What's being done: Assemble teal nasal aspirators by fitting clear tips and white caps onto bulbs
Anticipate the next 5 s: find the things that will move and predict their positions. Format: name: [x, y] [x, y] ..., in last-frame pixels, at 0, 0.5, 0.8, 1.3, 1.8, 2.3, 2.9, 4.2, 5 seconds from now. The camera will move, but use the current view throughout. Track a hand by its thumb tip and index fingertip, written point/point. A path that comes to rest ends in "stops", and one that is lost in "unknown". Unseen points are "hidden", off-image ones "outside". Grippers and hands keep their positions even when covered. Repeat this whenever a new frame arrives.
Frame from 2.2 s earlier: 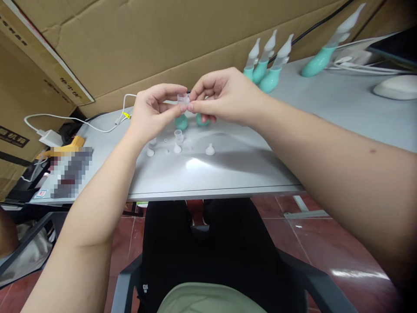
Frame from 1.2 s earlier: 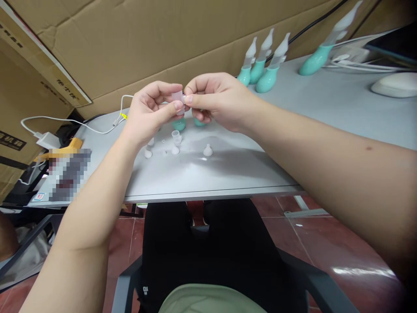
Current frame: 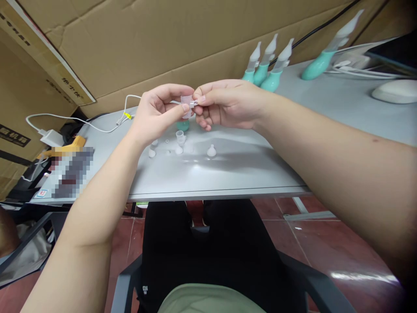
clear plastic connector cup: [187, 105] [181, 100] [196, 123] [205, 132] [200, 136] stops
white cone cap: [211, 151] [211, 151] [211, 151] [211, 151] [211, 151] [213, 150] [192, 92] [191, 102] [188, 100]
tiny clear valve ring: [193, 104] [205, 94] hidden hidden hidden hidden hidden hidden hidden
left hand: [189, 107]/[190, 96] [180, 97]/[184, 88] [196, 128]/[201, 119] [200, 133]/[207, 130] [203, 136]/[210, 119] [211, 149]/[208, 152] [189, 98]/[176, 105] [190, 104]/[192, 101] [195, 98]/[191, 99]
right hand: [192, 110]/[199, 106] [199, 105]/[208, 98] [213, 113]/[217, 111] [218, 137]/[216, 140] [214, 115]/[217, 120] [211, 113]/[210, 117] [177, 99]/[189, 98] [176, 109]/[196, 99] [176, 105]/[194, 98]

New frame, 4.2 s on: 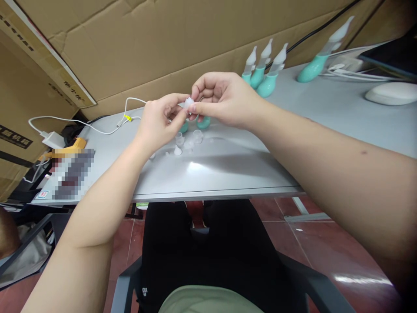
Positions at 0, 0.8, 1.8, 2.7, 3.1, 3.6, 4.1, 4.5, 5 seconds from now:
white cone cap: [189, 104] [187, 102] [191, 107] [189, 106] [190, 109] [192, 110] [194, 112] stops
left hand: [189, 107]/[191, 104] [193, 101]/[190, 102] [192, 109]/[190, 106] [197, 109]/[193, 106] [196, 112]/[195, 107] [198, 114]/[197, 109] [198, 116]/[202, 113] stops
right hand: [175, 111]/[194, 101] [175, 107]/[192, 101] [187, 111]/[197, 103] [180, 113]/[200, 100] [189, 113]/[198, 103] [187, 118]/[201, 105] [186, 119]/[205, 107] [188, 120]/[204, 107] [189, 121]/[203, 107]

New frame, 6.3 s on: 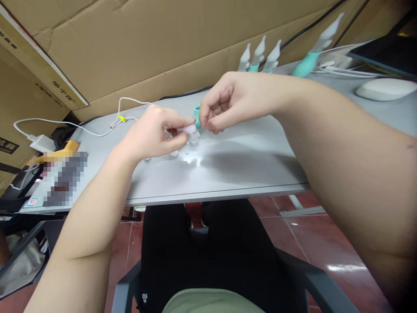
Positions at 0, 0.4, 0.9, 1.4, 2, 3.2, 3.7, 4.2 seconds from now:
white cone cap: [190, 130] [191, 136] [193, 137] [197, 147] [200, 154] stops
left hand: [180, 132]/[192, 131] [180, 138]/[195, 137] [183, 137]/[191, 138] [189, 144]/[191, 149] [192, 151]/[194, 155] [199, 143]/[203, 148] [188, 137]/[187, 139] [148, 174]/[152, 174]
right hand: [211, 124]/[204, 130] [218, 138]/[214, 142] [221, 136]/[219, 143] [220, 146]/[218, 153] [215, 146]/[211, 154] [215, 148]/[213, 151] [214, 149]/[207, 152] [213, 150]/[211, 151]

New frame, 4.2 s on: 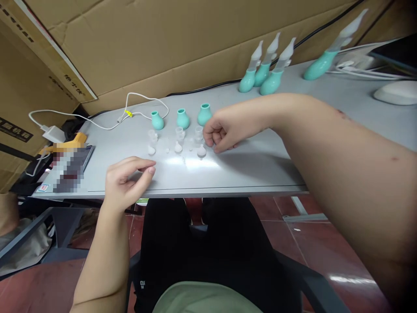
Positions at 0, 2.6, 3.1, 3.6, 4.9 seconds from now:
white cone cap: [151, 150] [151, 150] [151, 150] [154, 150] [153, 119]
left hand: [152, 167]/[156, 168] [156, 140]/[158, 130] [152, 129]/[151, 123] [155, 156]/[151, 151] [157, 126]/[150, 121]
right hand: [218, 148]/[215, 148] [167, 133]/[173, 145] unknown

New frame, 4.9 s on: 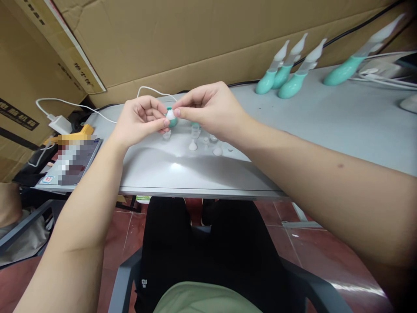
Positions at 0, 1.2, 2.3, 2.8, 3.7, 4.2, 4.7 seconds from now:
white cone cap: [170, 115] [172, 120] [171, 125] [164, 138] [164, 147] stops
clear plastic connector cup: [167, 135] [167, 135] [167, 135] [167, 135] [167, 135] [166, 131] [169, 119]
left hand: [177, 122]/[165, 116] [179, 126]/[173, 120] [176, 137]/[173, 129] [157, 143]/[164, 140] [163, 117]/[163, 106] [168, 134]/[168, 133] [175, 122]/[167, 116]
right hand: [171, 114]/[172, 111] [167, 123]/[175, 116] [169, 129]/[175, 121] [185, 120]/[180, 128] [186, 136]/[189, 145] [188, 131]/[186, 145] [186, 123]/[179, 131]

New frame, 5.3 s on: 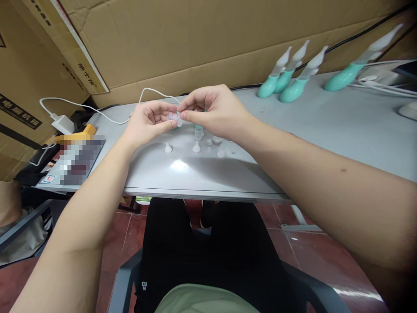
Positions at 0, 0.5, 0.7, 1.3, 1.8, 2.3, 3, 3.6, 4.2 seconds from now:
clear plastic connector cup: [175, 118] [174, 119] [175, 120] [175, 118] [176, 120] [176, 119] [175, 118] [173, 114] [159, 101]
left hand: [183, 125]/[179, 111] [184, 126]/[179, 113] [183, 126]/[180, 114] [185, 131]/[180, 110] [182, 132]/[179, 112] [184, 131]/[181, 108] [180, 116]/[176, 111] [174, 106]/[174, 103] [166, 94]/[165, 103]
right hand: [179, 118]/[178, 116] [182, 117]/[179, 120] [182, 117]/[179, 119] [180, 115]/[177, 118] [179, 121]/[178, 119] [175, 123]/[182, 116] [171, 126]/[178, 120] [174, 118]/[174, 114] [167, 144]/[167, 145]

